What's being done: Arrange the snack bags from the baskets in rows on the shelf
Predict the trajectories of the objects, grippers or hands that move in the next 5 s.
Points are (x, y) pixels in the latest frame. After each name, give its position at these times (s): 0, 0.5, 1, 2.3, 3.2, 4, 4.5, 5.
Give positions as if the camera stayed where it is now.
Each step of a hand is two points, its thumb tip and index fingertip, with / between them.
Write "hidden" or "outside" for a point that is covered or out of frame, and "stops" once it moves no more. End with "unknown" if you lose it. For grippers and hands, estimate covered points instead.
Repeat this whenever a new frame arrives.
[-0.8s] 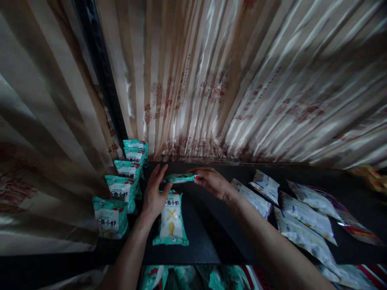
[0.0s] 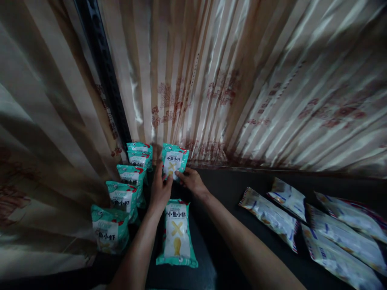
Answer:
teal snack bag: (174, 162) (165, 161) (165, 161) (163, 155) (163, 155) (163, 155) hidden hidden
teal snack bag: (177, 234) (177, 234) (177, 234) (170, 178) (164, 168) stops
left hand: (170, 175)/(164, 162) (163, 175)/(164, 169) (163, 176)/(165, 173) (166, 198)/(159, 182) (163, 190)/(161, 179) (162, 196)/(162, 189) unknown
right hand: (175, 172)/(177, 174) (168, 170)/(170, 172) (172, 170)/(175, 169) (171, 190)/(176, 182) (166, 178)/(169, 172) (185, 197)/(188, 186) outside outside

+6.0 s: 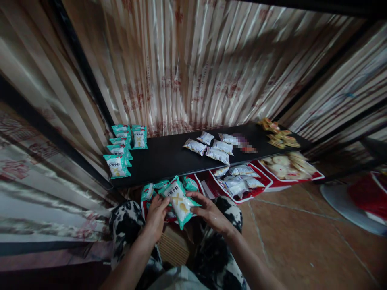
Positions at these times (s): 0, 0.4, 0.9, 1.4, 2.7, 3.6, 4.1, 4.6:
teal snack bag: (179, 201) (165, 195) (151, 158) (141, 143) (138, 141) stops
left hand: (169, 197)/(166, 192) (161, 190)/(155, 182) (148, 164)/(146, 162) (141, 152)/(137, 146) (141, 152)/(137, 147) (171, 193)/(176, 193) (177, 201)/(181, 195) (182, 200)/(176, 188)
right hand: (191, 209)/(187, 196) (173, 197)/(174, 191) (156, 163)/(157, 157) (144, 148)/(146, 142) (143, 147)/(147, 141) (188, 190)/(189, 179) (196, 191)/(190, 181) (193, 182)/(187, 175)

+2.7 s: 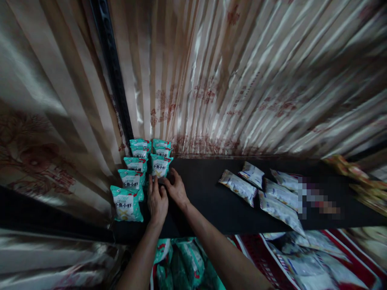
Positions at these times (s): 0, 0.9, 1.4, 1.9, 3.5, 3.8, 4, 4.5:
teal snack bag: hidden hidden hidden outside (157, 184) stops
left hand: (161, 187)/(157, 177) outside outside outside (158, 210)/(153, 194) (157, 208)/(154, 193) (158, 208)/(154, 192) (157, 216)/(154, 202)
right hand: (165, 179)/(171, 169) (231, 274)/(230, 246) outside/(242, 266) outside (162, 192)/(164, 183) (161, 192)/(163, 183) (162, 193)/(164, 183) (178, 213)/(177, 203)

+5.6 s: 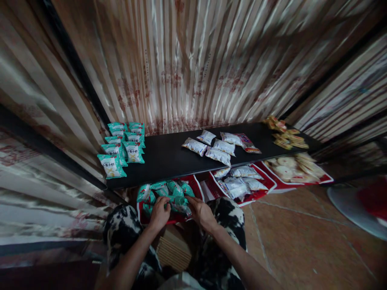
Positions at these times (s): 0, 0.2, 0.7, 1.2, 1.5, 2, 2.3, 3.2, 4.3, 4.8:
teal snack bag: (179, 202) (180, 207) (167, 206) (154, 190) (149, 179) (138, 161) (134, 161) stops
left hand: (168, 205)/(171, 200) (170, 204)/(164, 190) (158, 205)/(159, 198) (146, 196)/(145, 193) (142, 189)/(140, 189) (136, 179)/(132, 175) (134, 177)/(132, 170) (134, 177)/(133, 168) (167, 206)/(172, 201) (172, 210)/(169, 195)
right hand: (189, 205)/(183, 198) (191, 202)/(189, 203) (180, 191)/(177, 196) (152, 197)/(154, 188) (146, 185)/(148, 178) (139, 166)/(141, 158) (136, 166)/(137, 158) (136, 167)/(138, 158) (177, 195)/(176, 186) (188, 194)/(183, 189)

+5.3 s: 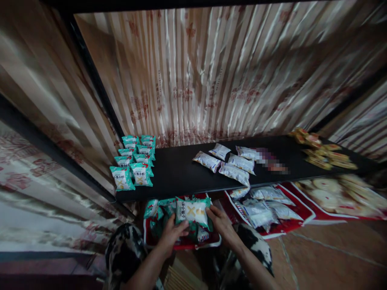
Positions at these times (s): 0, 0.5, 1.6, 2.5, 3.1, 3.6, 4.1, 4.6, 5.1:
teal snack bag: (193, 212) (191, 209) (177, 152) (164, 141) stops
teal snack bag: hidden hidden hidden hidden hidden hidden (171, 211) (179, 216) (179, 209)
left hand: (187, 219)/(181, 212) (180, 209)/(179, 206) (172, 147)/(167, 142) (165, 150)/(164, 146) (165, 151)/(164, 147) (171, 194)/(173, 194) (167, 226)/(168, 223) unknown
right hand: (205, 208)/(201, 209) (202, 208)/(199, 210) (180, 154)/(181, 153) (166, 145)/(169, 142) (166, 146)/(169, 143) (180, 183)/(179, 182) (173, 201)/(172, 200) (188, 205)/(187, 211) (186, 217)/(184, 206)

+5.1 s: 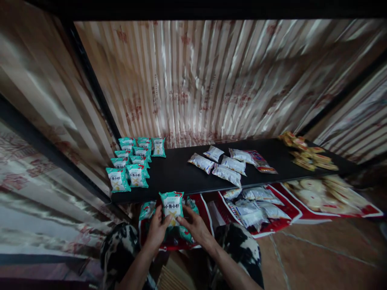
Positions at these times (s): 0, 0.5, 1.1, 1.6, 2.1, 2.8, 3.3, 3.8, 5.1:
teal snack bag: (172, 208) (170, 179) (161, 151) (159, 150) stops
teal snack bag: hidden hidden hidden hidden hidden (148, 206) (157, 207) (171, 227) (166, 178)
left hand: (172, 215)/(164, 204) (167, 186)/(163, 182) (162, 164)/(160, 158) (159, 162)/(158, 156) (159, 163)/(158, 157) (152, 213)/(152, 206) (148, 216)/(150, 212) (159, 234)/(162, 230) (163, 186)/(159, 182)
right hand: (179, 216)/(178, 205) (174, 186)/(173, 184) (164, 157)/(164, 157) (162, 154)/(162, 153) (162, 155)/(163, 152) (162, 209)/(159, 211) (161, 215)/(161, 208) unknown

